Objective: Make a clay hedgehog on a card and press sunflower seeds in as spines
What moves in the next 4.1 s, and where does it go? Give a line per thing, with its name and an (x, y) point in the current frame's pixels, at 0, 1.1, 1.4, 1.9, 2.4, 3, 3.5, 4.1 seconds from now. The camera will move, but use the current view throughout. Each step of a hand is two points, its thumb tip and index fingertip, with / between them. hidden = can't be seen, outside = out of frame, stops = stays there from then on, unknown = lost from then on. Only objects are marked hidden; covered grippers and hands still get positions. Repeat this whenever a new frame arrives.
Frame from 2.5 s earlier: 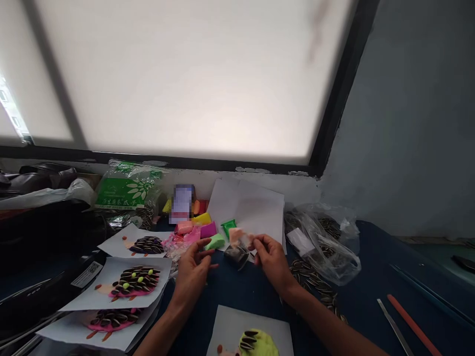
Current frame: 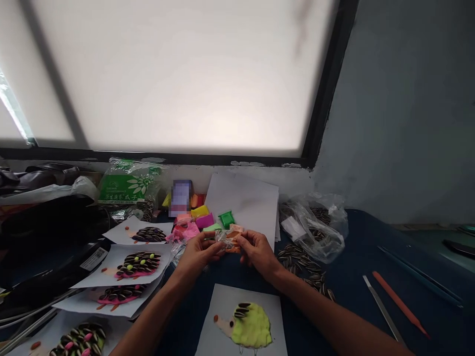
orange-brown clay packet: (229, 241) (224, 246) (224, 246) (224, 246) (224, 246) (225, 251) (226, 247) (231, 254)
card with yellow clay hedgehog: (243, 323) (243, 323) (243, 323) (242, 312) (243, 312) (243, 301) stops
left hand: (227, 240)/(218, 232) (231, 285)/(238, 285) (227, 289)/(227, 289) (236, 287)/(234, 287) (229, 281)/(236, 287) (221, 251)/(227, 251) (225, 250)/(227, 245) (222, 251)/(228, 240)
right hand: (236, 233)/(235, 241) (252, 271)/(246, 278) (258, 293)/(258, 294) (255, 290)/(253, 293) (257, 288)/(253, 294) (256, 286)/(252, 292) (236, 247)/(233, 246) (237, 248)/(236, 248)

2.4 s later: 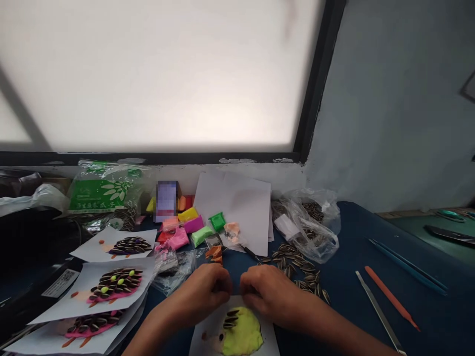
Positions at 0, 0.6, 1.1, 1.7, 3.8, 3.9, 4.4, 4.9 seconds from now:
light green clay packet: (203, 235) (203, 235) (203, 235) (203, 235) (213, 241) (212, 241) (225, 236) (217, 245)
black clay packet: (213, 240) (214, 242) (212, 240) (215, 240) (212, 229) stops
orange-brown clay packet: (215, 253) (216, 258) (216, 255) (223, 261) hidden hidden hidden hidden
card with yellow clay hedgehog: (235, 329) (234, 318) stops
left hand: (221, 292)/(228, 298) (211, 257)/(219, 257) (215, 257)/(217, 251) (213, 257)/(219, 244) unknown
right hand: (250, 296)/(247, 303) (249, 294)/(246, 301) (227, 253)/(224, 252) (229, 253)/(228, 252) (227, 243)/(226, 257) (222, 251)/(225, 261) (234, 236)/(235, 248) (227, 243)/(231, 251)

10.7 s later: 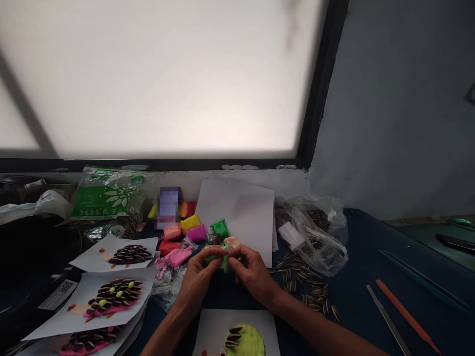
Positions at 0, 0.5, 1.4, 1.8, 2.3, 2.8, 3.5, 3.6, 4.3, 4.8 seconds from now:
left hand: (225, 256)/(227, 254) (225, 257)/(227, 255) (229, 254)/(227, 252) (228, 256)/(228, 253) (225, 253)/(221, 246) (223, 257)/(226, 267) (223, 258)/(226, 270) (221, 257)/(224, 269) (222, 269)/(229, 248) (221, 265)/(224, 250)
right hand: (227, 257)/(227, 262) (229, 258)/(229, 263) (227, 259)/(230, 266) (231, 260)/(233, 266) (228, 255)/(233, 265) (228, 258)/(231, 266) (233, 260)/(236, 267) (233, 258)/(236, 266) (233, 254)/(235, 260) (228, 260)/(222, 256)

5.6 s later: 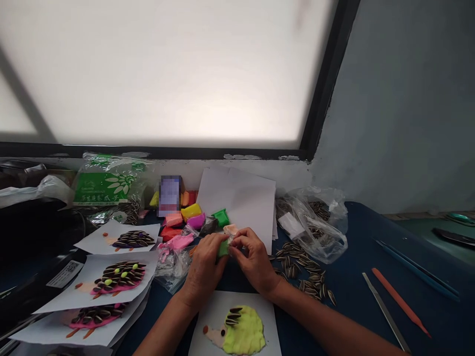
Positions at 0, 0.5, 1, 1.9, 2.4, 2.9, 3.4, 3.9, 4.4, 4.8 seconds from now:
light green clay packet: (223, 248) (220, 248) (216, 248) (208, 248) (204, 248) stops
small bit of green clay: hidden hidden (229, 239) (231, 249) (238, 289) hidden hidden hidden hidden hidden
left hand: (223, 251)/(230, 240) (217, 250)/(227, 236) (221, 241)/(227, 229) (231, 249)/(224, 260) (225, 285)/(228, 284) (223, 293)/(226, 295) (221, 296)/(227, 297) stops
right hand: (231, 247)/(229, 251) (235, 238)/(233, 244) (237, 240)/(228, 242) (231, 248)/(231, 252) (247, 289)/(240, 293) (246, 299)/(237, 303) (242, 302)/(235, 306) (243, 300)/(236, 306) (245, 304)/(235, 313) (252, 305)/(235, 312)

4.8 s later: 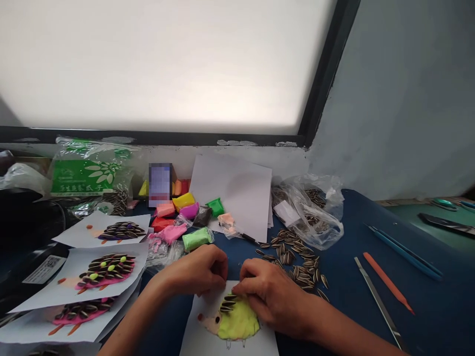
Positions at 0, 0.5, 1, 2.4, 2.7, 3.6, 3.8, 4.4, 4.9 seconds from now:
right hand: (247, 291)/(230, 298) (251, 287)/(230, 293) (247, 286)/(228, 297) (269, 256)/(269, 260) (270, 249)/(269, 253) (253, 263)/(248, 266) (250, 261)/(246, 264) (241, 282)/(233, 289) (241, 287)/(234, 293)

